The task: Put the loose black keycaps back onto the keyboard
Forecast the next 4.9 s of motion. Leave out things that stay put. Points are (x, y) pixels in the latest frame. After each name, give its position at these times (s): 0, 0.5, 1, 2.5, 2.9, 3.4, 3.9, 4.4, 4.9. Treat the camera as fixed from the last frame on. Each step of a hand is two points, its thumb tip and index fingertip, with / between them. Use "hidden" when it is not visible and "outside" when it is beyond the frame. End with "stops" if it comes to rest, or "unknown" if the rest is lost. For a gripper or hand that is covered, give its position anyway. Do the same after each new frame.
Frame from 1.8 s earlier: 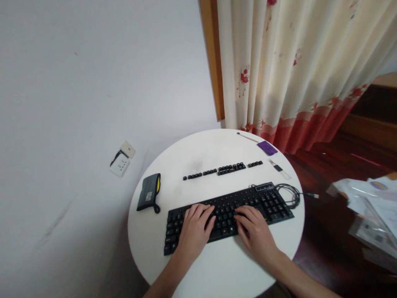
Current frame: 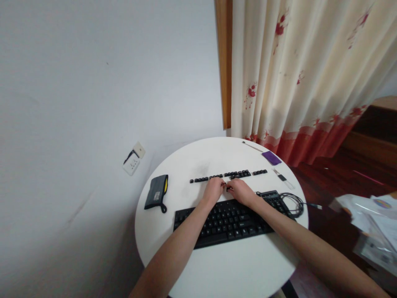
black keycap: (223, 185) (224, 189) (225, 207) (226, 210) hidden hidden hidden hidden hidden
black keycap: (228, 189) (231, 200) (229, 206) (229, 209) hidden hidden hidden hidden hidden
left hand: (224, 186)/(227, 188) (225, 189)/(226, 188) (226, 209)/(229, 209) (228, 212)/(228, 215) (228, 214)/(227, 218) (228, 210)/(227, 218) (223, 204)/(229, 202) (230, 210)/(233, 212) (229, 182)/(230, 180)
right hand: (230, 189)/(227, 191) (234, 202)/(230, 201) (232, 208)/(228, 209) (231, 211)/(231, 214) (230, 209)/(232, 215) (230, 207)/(234, 216) (248, 187)/(250, 199) (246, 188)/(248, 200) (243, 179)/(241, 179)

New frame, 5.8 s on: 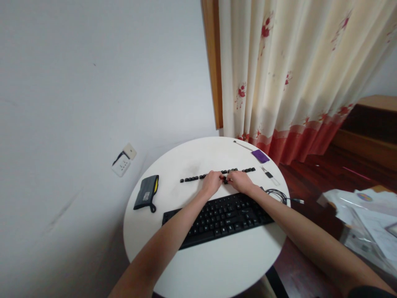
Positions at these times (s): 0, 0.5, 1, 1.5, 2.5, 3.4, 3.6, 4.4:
black keyboard: (220, 219) (220, 219) (220, 219) (220, 219) (220, 219) (220, 220) (220, 220) (206, 219)
black keycap: (222, 179) (226, 178) (224, 196) (223, 204) hidden hidden hidden hidden
black keycap: (226, 181) (234, 185) (232, 185) (230, 197) hidden hidden hidden hidden
left hand: (221, 180)/(224, 179) (227, 179)/(227, 177) (224, 196)/(226, 194) (223, 207)/(226, 205) (228, 217)/(227, 205) (236, 236)/(230, 202) (236, 238)/(230, 203) (218, 237)/(218, 205)
right hand: (230, 181)/(229, 183) (239, 186)/(239, 187) (236, 187)/(235, 186) (233, 199)/(230, 199) (228, 210)/(225, 206) (231, 218)/(226, 203) (231, 219)/(226, 204) (218, 223)/(217, 206)

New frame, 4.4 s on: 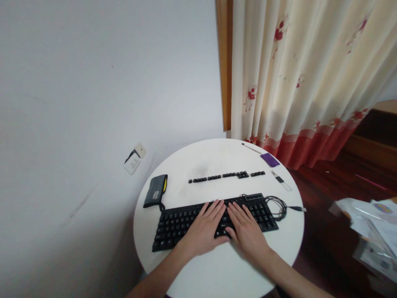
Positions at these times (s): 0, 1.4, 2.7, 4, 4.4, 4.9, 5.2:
black keycap: (239, 176) (239, 176) (238, 186) hidden hidden hidden hidden
black keycap: (243, 175) (243, 175) (243, 184) hidden hidden hidden hidden
left hand: (229, 241)/(229, 208) (237, 204)/(238, 190) (238, 186)/(239, 186) (236, 209)/(239, 211) (234, 210)/(238, 209) (231, 207)/(236, 206) (235, 211)/(240, 208)
right hand: (228, 226)/(227, 209) (248, 199)/(243, 192) (245, 184)/(243, 185) (240, 207)/(237, 209) (240, 208)/(238, 209) stops

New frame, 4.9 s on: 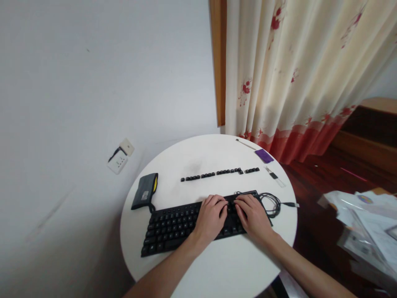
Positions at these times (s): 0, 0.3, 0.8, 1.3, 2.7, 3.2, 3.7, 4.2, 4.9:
black keycap: (241, 172) (241, 172) (241, 172) (242, 173) (236, 202) hidden hidden hidden hidden
left hand: (225, 206)/(230, 204) (229, 210)/(234, 207) (232, 213)/(236, 205) (231, 211)/(235, 206) (234, 214)/(238, 208) (234, 214)/(237, 207) (234, 215)/(237, 204) (230, 204)/(234, 197) (249, 170)/(249, 169)
right hand: (238, 206)/(233, 204) (237, 208)/(233, 204) (247, 184)/(241, 181) (246, 175)/(242, 175) (239, 202)/(236, 207) (239, 205)/(238, 207) (239, 212)/(235, 203) (266, 192)/(262, 186) (253, 170)/(250, 168)

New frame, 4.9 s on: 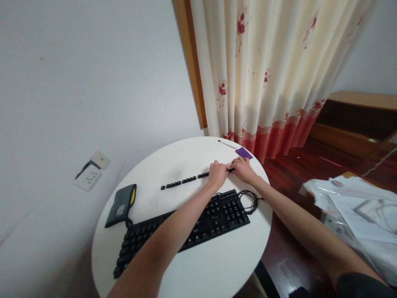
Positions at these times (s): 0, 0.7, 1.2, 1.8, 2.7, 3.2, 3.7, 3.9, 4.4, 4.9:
black keycap: (228, 170) (222, 193) (222, 202) (222, 202) hidden hidden hidden hidden hidden hidden
black keycap: (231, 169) (233, 186) (225, 198) (225, 199) hidden hidden hidden hidden hidden hidden
black keycap: (233, 170) (233, 170) (233, 170) (233, 170) (233, 170) (234, 168) (232, 171) (233, 186) (233, 197) hidden
black keycap: (237, 168) (237, 168) (237, 168) (237, 168) (237, 168) (237, 167) (239, 171) (237, 185) (236, 194) hidden
left hand: (228, 171)/(229, 170) (222, 193)/(223, 192) (224, 203)/(226, 202) (223, 203)/(226, 204) (225, 202)/(226, 207) (234, 168)/(236, 166) (233, 172)/(234, 173) (233, 186)/(234, 185) (234, 200)/(235, 199) (234, 201)/(236, 201)
right hand: (233, 170)/(231, 169) (234, 187)/(232, 186) (227, 200)/(224, 202) (228, 200)/(224, 203) (231, 202)/(228, 201) (240, 168)/(237, 169) (240, 171)/(237, 172) (239, 185)/(237, 184) (238, 197)/(235, 197) (241, 198)/(232, 199)

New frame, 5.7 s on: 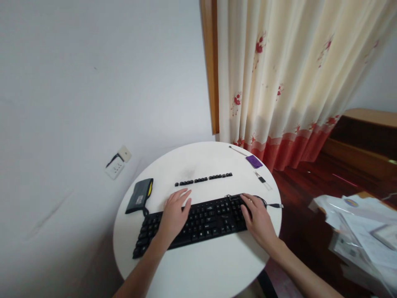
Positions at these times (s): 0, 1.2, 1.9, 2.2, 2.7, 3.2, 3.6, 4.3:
black keycap: (177, 184) (177, 184) (177, 184) (177, 184) (177, 186) (157, 210) (150, 218) (154, 219)
black keycap: (182, 183) (182, 183) (182, 183) (182, 183) (180, 185) (160, 209) (155, 216) (164, 213)
left hand: (189, 199)/(192, 191) (162, 240)/(157, 222) (153, 211)/(154, 201) (177, 187)/(178, 180) (180, 187)/(183, 185) (162, 212)/(165, 208) (158, 218)/(160, 215) (152, 220)/(156, 217)
right hand: (244, 207)/(239, 196) (237, 219)/(238, 203) (239, 215)/(239, 202) (239, 215)/(240, 202) (241, 212)/(241, 202) (175, 211)/(170, 208) (158, 218)/(158, 218) (165, 212)/(163, 216)

